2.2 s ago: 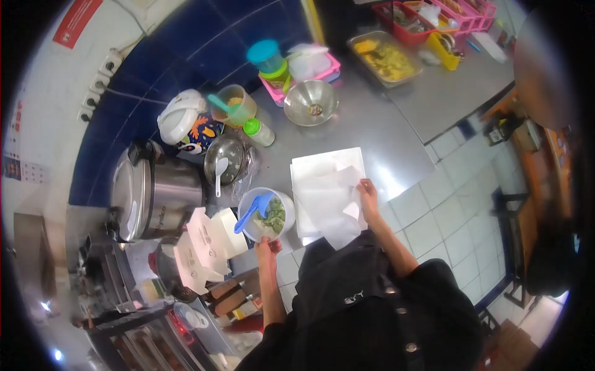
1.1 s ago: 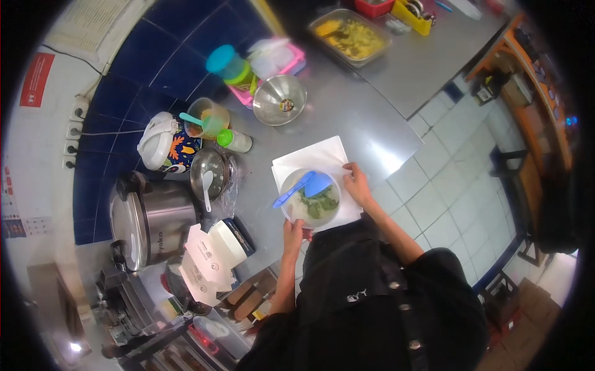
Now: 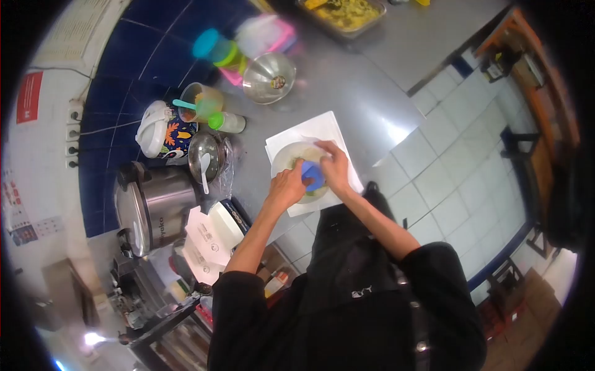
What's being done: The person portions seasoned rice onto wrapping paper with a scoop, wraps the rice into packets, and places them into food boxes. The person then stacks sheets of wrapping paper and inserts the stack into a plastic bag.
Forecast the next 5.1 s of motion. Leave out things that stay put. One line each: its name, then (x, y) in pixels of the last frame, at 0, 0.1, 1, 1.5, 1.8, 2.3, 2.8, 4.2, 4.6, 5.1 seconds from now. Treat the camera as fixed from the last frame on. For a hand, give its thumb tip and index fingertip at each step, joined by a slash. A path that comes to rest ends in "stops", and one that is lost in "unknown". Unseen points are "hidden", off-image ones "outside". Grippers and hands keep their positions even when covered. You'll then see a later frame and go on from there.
blue plastic scoop: (310, 176) (315, 180) (297, 171) (311, 181) (306, 162) (299, 170) (303, 180) (305, 182) (306, 175) (300, 174)
left hand: (309, 177)/(299, 164) (317, 182)/(307, 166) (301, 171)/(286, 164) (313, 185)/(306, 171) (304, 162)/(292, 156) (308, 177)/(301, 164) (303, 179)/(294, 166) (307, 179)/(298, 173) (309, 171)/(299, 163) (299, 172)/(290, 163)

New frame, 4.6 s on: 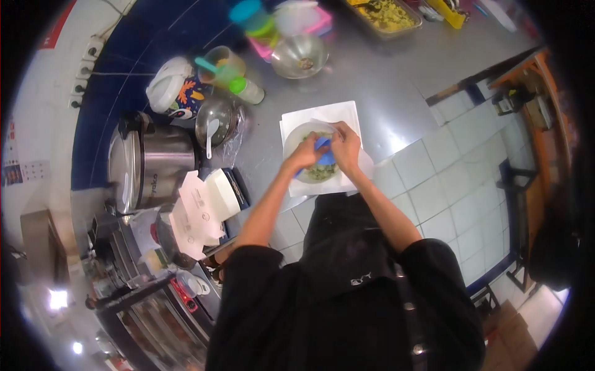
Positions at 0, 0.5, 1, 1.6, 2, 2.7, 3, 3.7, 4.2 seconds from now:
blue plastic scoop: (322, 153) (317, 150) (320, 168) (281, 172) (318, 163) (315, 170) (309, 149) stops
left hand: (326, 149)/(316, 141) (317, 148)/(308, 138) (324, 168)/(325, 152) (310, 164)/(310, 150) (319, 156)/(309, 147) (321, 170)/(318, 156) (314, 148)/(308, 137) (321, 161)/(318, 151) (313, 156)/(312, 139)

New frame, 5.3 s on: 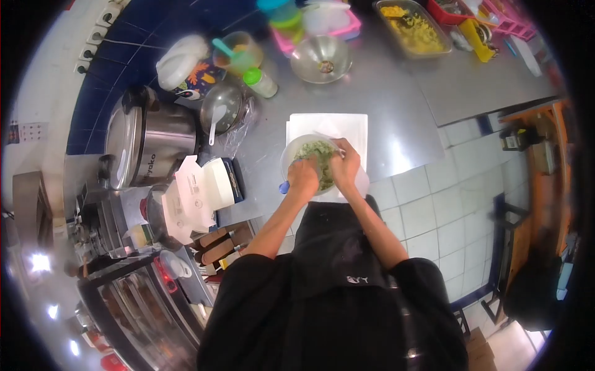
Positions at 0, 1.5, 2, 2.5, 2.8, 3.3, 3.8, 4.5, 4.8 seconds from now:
blue plastic scoop: (286, 185) (316, 173) (317, 173) (316, 176) (312, 169) (314, 175) (318, 173) (322, 178) (313, 175)
left hand: (309, 176)/(310, 164) (311, 162)/(311, 161) (319, 173)/(318, 159) (319, 172)/(318, 159) (315, 171)/(316, 157) (317, 177)/(313, 164) (315, 172)/(314, 160) (322, 174)/(318, 158) (316, 177)/(310, 165)
right hand: (336, 156)/(332, 145) (334, 147)/(331, 138) (332, 144)/(331, 136) (338, 151)/(330, 135) (342, 151)/(334, 136) (348, 157)/(342, 140) stops

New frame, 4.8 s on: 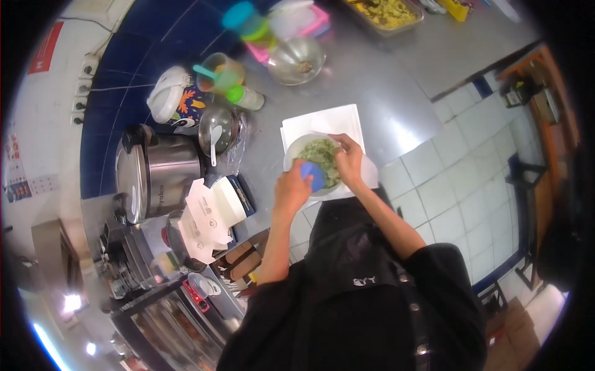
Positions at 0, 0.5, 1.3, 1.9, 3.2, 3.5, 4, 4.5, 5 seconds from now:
clear plastic tub of seasoned rice: (314, 163) (315, 163) (315, 164) (314, 163) (321, 165) (346, 137) (379, 118) (393, 115) (396, 108)
blue plastic scoop: (311, 176) (322, 175) (319, 155) (330, 172) (286, 186) (284, 185) (322, 158) (346, 154) (343, 154)
scooped portion of green seasoned rice: hidden hidden hidden hidden (288, 174) (277, 176) (322, 150) (350, 151) hidden
left hand: (314, 178)/(306, 166) (319, 175)/(313, 162) (309, 150)/(304, 142) (321, 160)/(324, 164) (282, 190)/(288, 190) (278, 191)/(284, 199) (311, 161)/(319, 165) (350, 158)/(340, 142) (352, 156)/(340, 139)
right hand: (339, 152)/(331, 138) (337, 150)/(329, 136) (336, 151)/(329, 136) (335, 135)/(327, 135) (343, 158)/(340, 143) (371, 142)/(368, 126) (409, 135)/(408, 120) (417, 132)/(420, 120) (367, 169)/(372, 153)

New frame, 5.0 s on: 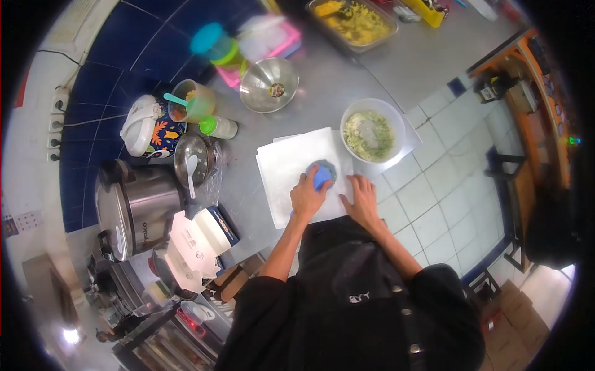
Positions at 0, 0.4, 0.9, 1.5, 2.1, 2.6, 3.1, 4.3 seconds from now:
blue plastic scoop: (321, 176) (319, 174) (312, 183) (300, 171) (366, 134) stops
white wrapping paper sheet: (315, 183) (315, 183) (316, 192) (315, 197) (319, 193) (309, 194) (302, 201) (296, 198)
left hand: (330, 183)/(316, 166) (327, 179)/(313, 164) (315, 200)/(307, 190) (302, 211)/(287, 192) (347, 149)/(344, 138) (288, 174)/(290, 158) (288, 206)/(289, 204) (289, 194)/(290, 183)
right hand: (346, 194)/(350, 179) (343, 199)/(348, 179) (351, 200)/(356, 191) (345, 206)/(347, 198) (340, 193)/(341, 186) (334, 174)/(332, 158) (330, 197)/(324, 195) (317, 201)/(319, 197)

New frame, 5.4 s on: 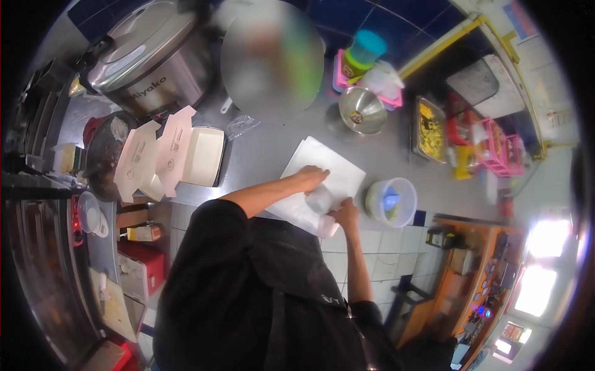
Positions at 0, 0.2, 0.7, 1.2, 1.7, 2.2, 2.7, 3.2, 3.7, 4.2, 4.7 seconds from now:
clear plastic tub of seasoned rice: (391, 202) (391, 202) (391, 202) (391, 202) (391, 202) (391, 202) (391, 202) (392, 200) (380, 197) (380, 204) (378, 196)
blue plastic scoop: (390, 200) (390, 200) (390, 200) (390, 200) (390, 200) (390, 200) (390, 200) (395, 205) (377, 206) (382, 201) (384, 206)
white wrapping paper sheet: (320, 201) (320, 203) (319, 202) (317, 201) (190, 162) (199, 161) (202, 170) hidden hidden hidden hidden
left hand: (311, 187)/(315, 183) (312, 186)/(316, 187) (308, 205)/(315, 192) (311, 198)/(311, 188) (189, 189)/(187, 183) (187, 180)/(192, 180) (251, 206)/(255, 206) (393, 199)/(400, 194) (378, 196)/(379, 191) (379, 202)/(379, 203) (386, 197)/(383, 196)
right hand: (325, 212)/(335, 212) (330, 209)/(340, 202) (326, 212)/(331, 208) (328, 206)/(327, 192) (184, 152)/(195, 143) (187, 169)/(194, 161) (350, 217)/(350, 215) (416, 217)/(423, 211) (409, 212)/(414, 201) (406, 217)/(409, 209) (410, 201)/(410, 192)

